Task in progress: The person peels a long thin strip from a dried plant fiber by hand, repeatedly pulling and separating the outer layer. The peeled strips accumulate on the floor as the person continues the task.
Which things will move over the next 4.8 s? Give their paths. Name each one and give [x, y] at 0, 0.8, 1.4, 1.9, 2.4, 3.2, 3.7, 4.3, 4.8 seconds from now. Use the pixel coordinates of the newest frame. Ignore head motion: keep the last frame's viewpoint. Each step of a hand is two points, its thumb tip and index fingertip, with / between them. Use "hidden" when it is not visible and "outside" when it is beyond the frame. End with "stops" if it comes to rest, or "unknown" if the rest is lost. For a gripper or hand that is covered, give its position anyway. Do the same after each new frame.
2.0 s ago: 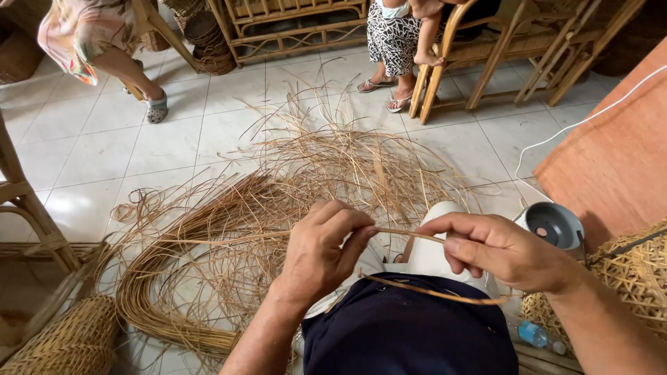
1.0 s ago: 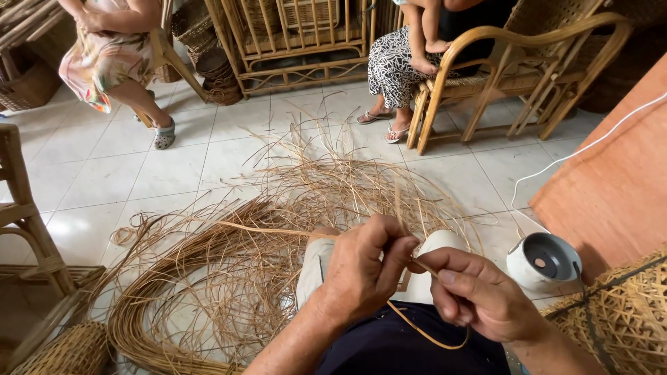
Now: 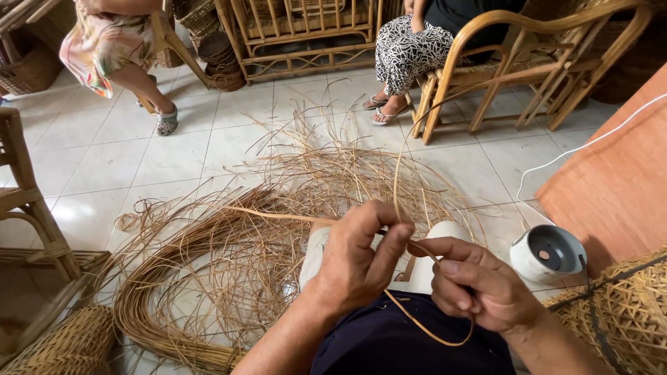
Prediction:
long thin rattan strip: [417, 246] [413, 247] [424, 245] [450, 234] [417, 237] [429, 235] [413, 246] [441, 226] [402, 233]
left hand: [406, 228]/[403, 233] [403, 228]/[395, 235] [417, 243]/[409, 237] [455, 240]/[450, 233] [404, 213]/[403, 218] [426, 234]/[422, 236] [409, 254]/[395, 221] [440, 234]/[437, 230] [392, 200]/[393, 203]
right hand: [445, 269]/[412, 246] [438, 265]/[408, 247] [445, 251]/[420, 245] [461, 255]/[448, 237] [451, 266]/[420, 240] [444, 249]/[420, 240] [456, 262]/[423, 248] [453, 246]/[431, 242] [437, 269]/[405, 240]

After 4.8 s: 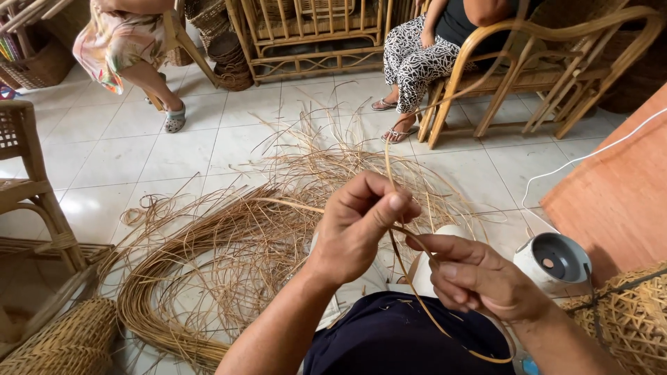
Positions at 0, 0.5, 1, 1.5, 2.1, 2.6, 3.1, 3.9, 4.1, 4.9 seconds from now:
long thin rattan strip: [409, 234] [443, 236] [417, 233] [441, 242] [425, 246] [434, 244] [421, 212] [467, 290] [466, 290] [438, 286]
left hand: [401, 200]/[401, 203] [438, 237]/[441, 226] [412, 203]/[412, 200] [436, 245]/[434, 235] [415, 222]/[416, 227] [439, 252]/[437, 238] [361, 190]/[355, 197] [467, 296]/[462, 285] [465, 294]/[459, 282] [433, 285]/[426, 273]
right hand: [443, 271]/[411, 241] [453, 243]/[435, 243] [449, 265]/[419, 237] [456, 256]/[432, 247] [447, 274]/[414, 254] [441, 264]/[413, 255] [584, 284]/[541, 258] [466, 307]/[454, 316] [464, 305]/[451, 304] [468, 313]/[442, 300]

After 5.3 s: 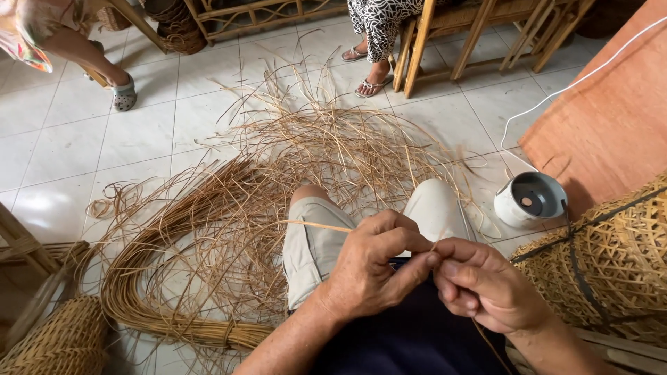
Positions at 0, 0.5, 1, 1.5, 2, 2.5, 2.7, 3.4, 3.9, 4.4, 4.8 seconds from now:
long thin rattan strip: [434, 250] [403, 254] [414, 255] [390, 217] [395, 221] [387, 232] [376, 233] [402, 226] [386, 227] [399, 239] [399, 245]
left hand: [436, 256]/[429, 250] [381, 220]/[380, 227] [417, 262]/[412, 249] [378, 211]/[375, 210] [391, 229]/[385, 222] [378, 216]/[373, 219] [337, 197]/[342, 204] [398, 230]/[393, 226] [341, 196]/[346, 204] [407, 246]/[387, 245] [392, 238]/[385, 245]
right hand: [444, 269]/[430, 264] [441, 288]/[411, 270] [424, 266]/[409, 272] [410, 232]/[380, 215] [414, 239]/[388, 228] [409, 240]/[382, 226] [413, 249]/[387, 239] [417, 237]/[394, 232] [434, 250]/[406, 240] [414, 253]/[396, 256] [420, 253]/[398, 243]

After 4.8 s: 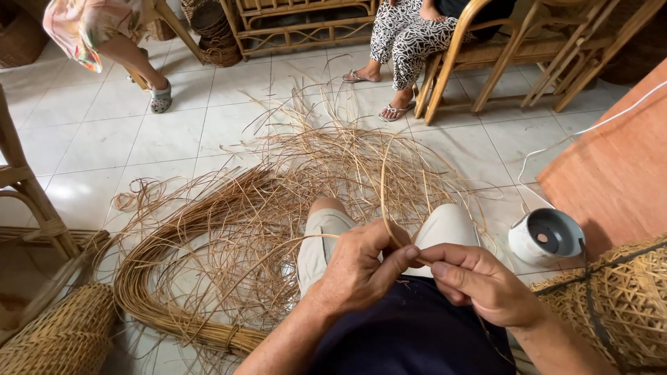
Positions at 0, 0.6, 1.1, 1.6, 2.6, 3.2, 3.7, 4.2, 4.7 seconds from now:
long thin rattan strip: [419, 259] [415, 270] [418, 256] [432, 290] [433, 255] [418, 254] [415, 271] [410, 278] [412, 260]
left hand: [416, 249]/[408, 255] [406, 252]/[403, 258] [419, 261]/[400, 236] [345, 299]/[336, 302] [435, 284]/[427, 239] [419, 258]/[416, 257] [404, 260]/[408, 256] [397, 257]/[389, 261] [418, 246]/[395, 242]
right hand: [438, 270]/[416, 259] [440, 284]/[415, 279] [448, 265]/[431, 272] [516, 280]/[502, 298] [446, 265]/[424, 264] [424, 269]/[410, 272] [427, 281]/[407, 272] [429, 289]/[407, 289] [419, 280]/[411, 290]

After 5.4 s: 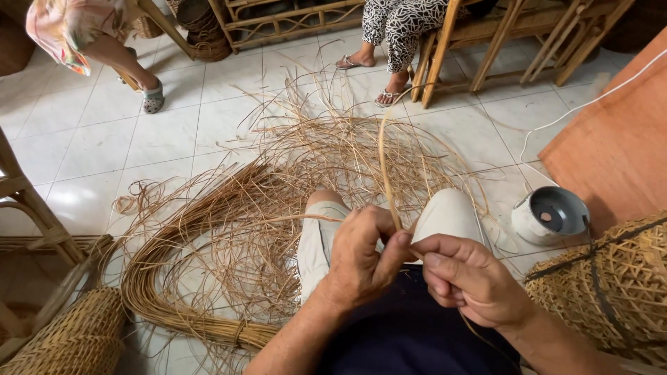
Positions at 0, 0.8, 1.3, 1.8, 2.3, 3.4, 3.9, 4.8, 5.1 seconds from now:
long thin rattan strip: [413, 251] [417, 247] [410, 253] [397, 263] [407, 253] [401, 274] [406, 261] [407, 255] [421, 250]
left hand: [406, 234]/[392, 240] [428, 251]/[414, 239] [370, 238]/[351, 236] [361, 239]/[353, 230] [407, 259]/[404, 253] [387, 264]/[380, 260] [401, 251]/[393, 252] [409, 246]/[392, 241] [436, 256]/[418, 249]
right hand: [430, 261]/[406, 250] [431, 258]/[417, 260] [452, 269]/[427, 273] [423, 278]/[402, 280] [412, 269]/[403, 273] [425, 284]/[396, 278] [423, 273]/[401, 263] [418, 278]/[407, 278] [426, 261]/[424, 272]

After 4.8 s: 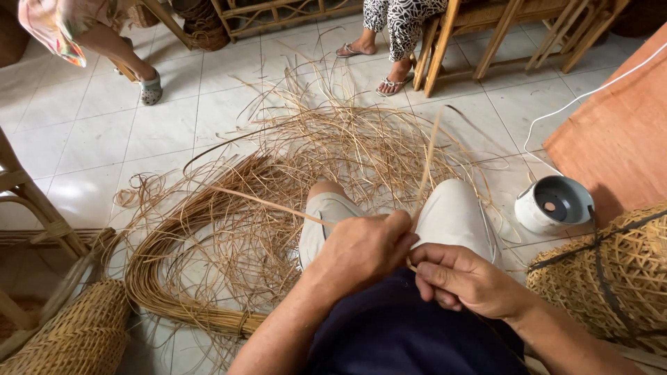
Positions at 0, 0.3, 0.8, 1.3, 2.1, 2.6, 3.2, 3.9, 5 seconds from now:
long thin rattan strip: [411, 248] [425, 243] [411, 255] [412, 262] [407, 253] [408, 256] [410, 262] [424, 252] [406, 258]
left hand: [413, 239]/[395, 234] [440, 250]/[422, 243] [407, 239]/[403, 243] [401, 233]/[401, 236] [414, 258]/[407, 253] [411, 254]/[402, 256] [407, 260]/[399, 247] [431, 264]/[424, 254] [414, 258]/[401, 258]
right hand: [421, 271]/[410, 271] [430, 254]/[428, 265] [429, 267]/[406, 256] [433, 275]/[407, 271] [421, 266]/[402, 266] [418, 268]/[406, 279] [427, 270]/[407, 265] [429, 267]/[428, 276] [421, 272]/[400, 269]

